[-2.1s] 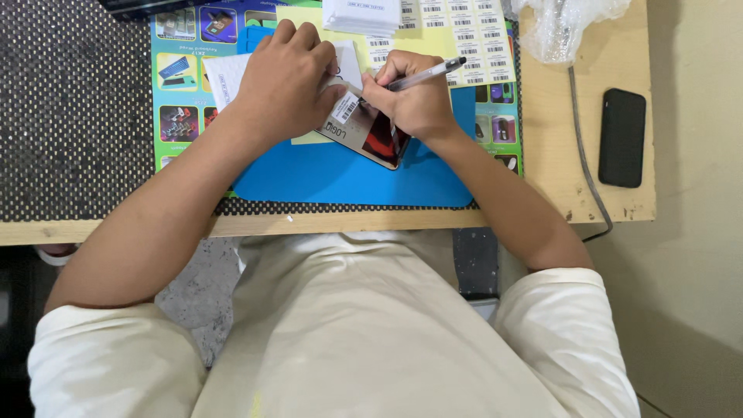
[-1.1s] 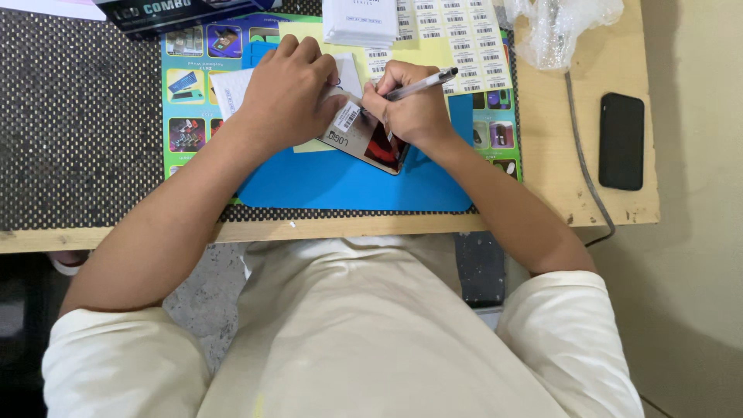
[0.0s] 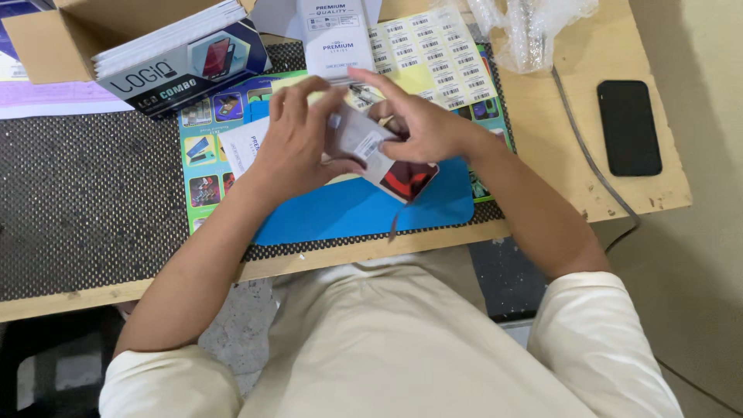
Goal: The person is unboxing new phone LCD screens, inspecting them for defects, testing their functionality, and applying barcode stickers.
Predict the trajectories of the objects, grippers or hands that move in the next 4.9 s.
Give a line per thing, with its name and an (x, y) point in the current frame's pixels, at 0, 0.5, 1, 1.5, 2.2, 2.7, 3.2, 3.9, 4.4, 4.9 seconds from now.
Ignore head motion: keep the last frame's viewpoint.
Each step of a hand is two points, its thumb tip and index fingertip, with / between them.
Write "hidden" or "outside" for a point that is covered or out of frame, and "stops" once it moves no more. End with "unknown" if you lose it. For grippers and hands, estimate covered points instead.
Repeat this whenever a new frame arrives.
phone LCD screen with flex cable: (374, 151) (408, 49) (422, 17) (430, 16) hidden hidden hidden hidden hidden hidden
white LOGIQ screen sleeve: (250, 142) (313, 126) (319, 105) (316, 107) (306, 96) (217, 34) (182, 10) outside outside hidden
white LOGIQ screen sleeve: (337, 28) (337, 28) (337, 28) (337, 28) (337, 28) (337, 28) (337, 28) (380, 5) (373, 15) (348, 139)
bundle of sleeved LCD screens: (168, 37) (168, 37) (168, 37) (168, 37) (168, 37) (168, 37) (168, 37) (165, 15) (141, 11) (153, 20)
left hand: (368, 172)/(340, 91) (349, 160)/(315, 91) (365, 136)/(308, 64) (360, 131)/(310, 67) (347, 120)/(300, 47) (203, 43)/(193, 31) (165, 39)/(170, 5) (204, 30)/(167, 7) (213, 32)/outside (386, 164)/(310, 71)
right hand: (377, 147)/(349, 70) (419, 60)/outside (431, 38)/outside (449, 28)/(513, 1) (355, 105)/(357, 81) (351, 114)/(350, 57) (356, 90)/(355, 54) (407, 64)/(425, 13) (382, 94)/(401, 50) (348, 167)/(338, 115)

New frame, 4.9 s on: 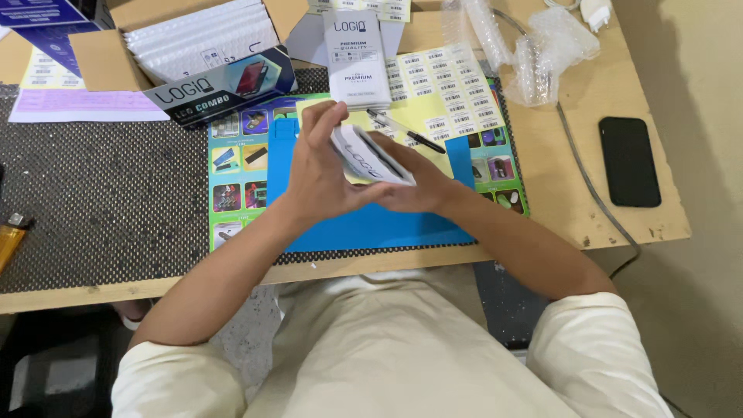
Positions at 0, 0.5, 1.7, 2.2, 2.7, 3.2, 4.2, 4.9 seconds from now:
white LOGIQ screen sleeve: (369, 157) (327, 135) (338, 160) stops
phone LCD screen with flex cable: hidden hidden (356, 68) (399, 63) (393, 84) (384, 83) (442, 56) (374, 88)
left hand: (398, 184)/(335, 97) (374, 149)/(363, 99) (348, 131)/(352, 109) (376, 158)/(390, 158) (370, 164)/(378, 178) (383, 164)/(383, 164) (392, 198)/(398, 181) (384, 191)/(367, 162)
right hand: (362, 185)/(356, 137) (386, 141)/(381, 132) (382, 145)/(376, 145) (414, 127)/(399, 118) (412, 135)/(398, 124) (402, 137)/(386, 128) (454, 76)/(443, 73) (389, 137)/(377, 129)

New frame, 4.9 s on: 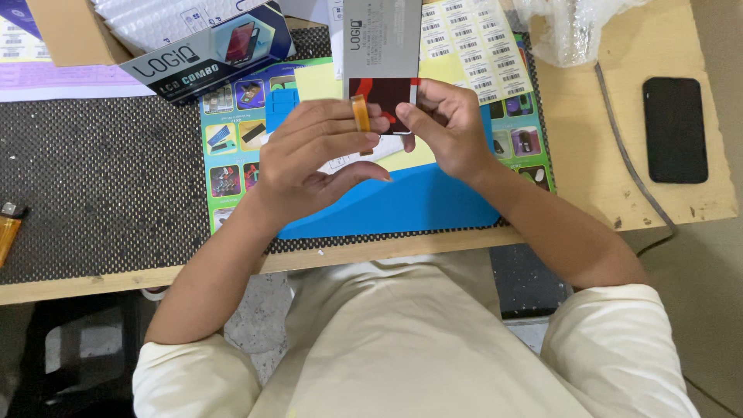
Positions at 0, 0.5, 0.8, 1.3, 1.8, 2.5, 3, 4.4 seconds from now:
phone LCD screen with flex cable: (381, 49) (368, 113) (355, 91) (363, 27) (394, 60) (363, 27) (351, 42) (379, 87)
clear protective film with logo: hidden hidden hidden (363, 27) (396, 60) (402, 87) (363, 131) (386, 80)
left hand: (395, 175)/(374, 144) (365, 123)/(376, 129) (328, 100)/(325, 100) (320, 77)/(310, 43) (376, 123)/(377, 91) (340, 106)/(296, 9) (295, 126)/(281, 25) (312, 73)/(349, 71)
right hand: (399, 108)/(385, 98) (407, 103)/(371, 128) (415, 92)/(427, 110) (446, 33)/(444, 26) (415, 68)/(418, 66) (513, 60)/(507, 51) (480, 104)/(469, 102) (485, 60)/(478, 62)

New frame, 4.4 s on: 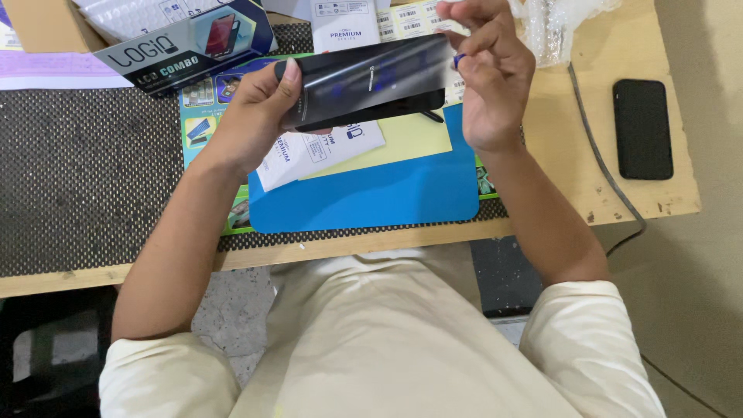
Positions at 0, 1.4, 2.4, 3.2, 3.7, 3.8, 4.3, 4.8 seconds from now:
phone LCD screen with flex cable: (362, 84) (370, 50) (399, 82) (330, 48) (334, 50) stops
clear protective film with logo: (369, 77) (370, 50) hidden hidden hidden hidden hidden hidden
left hand: (296, 68)/(333, 68) (311, 81)/(331, 42) (322, 84)/(348, 70) (346, 115)/(316, 47) (348, 113)/(323, 54) (348, 114)/(321, 52) (349, 116)/(328, 59) (350, 115)/(329, 56)
right hand: (464, 58)/(457, 60) (373, 99)/(357, 59) (440, 61)/(461, 49) (446, 88)/(451, 80) stops

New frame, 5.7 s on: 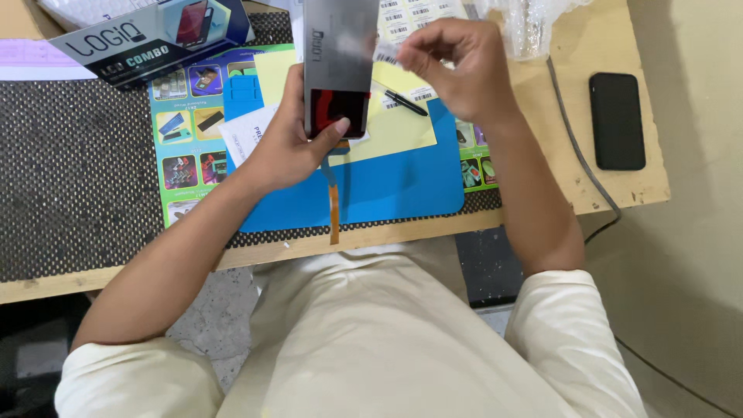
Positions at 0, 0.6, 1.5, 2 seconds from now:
clear pen with black cap: (395, 98) (383, 92) (365, 83) (365, 89)
phone LCD screen with flex cable: (339, 56) (362, 62) (337, 123) (334, 140)
small barcode sticker: (389, 55) (358, 76) (342, 130) (330, 139)
left hand: (346, 120)/(334, 70) (357, 135)/(346, 85) (326, 92)/(315, 75) (327, 124)/(301, 78)
right hand: (396, 53)/(399, 52) (372, 74)/(381, 63) (368, 87)/(354, 68) (405, 120)/(394, 105)

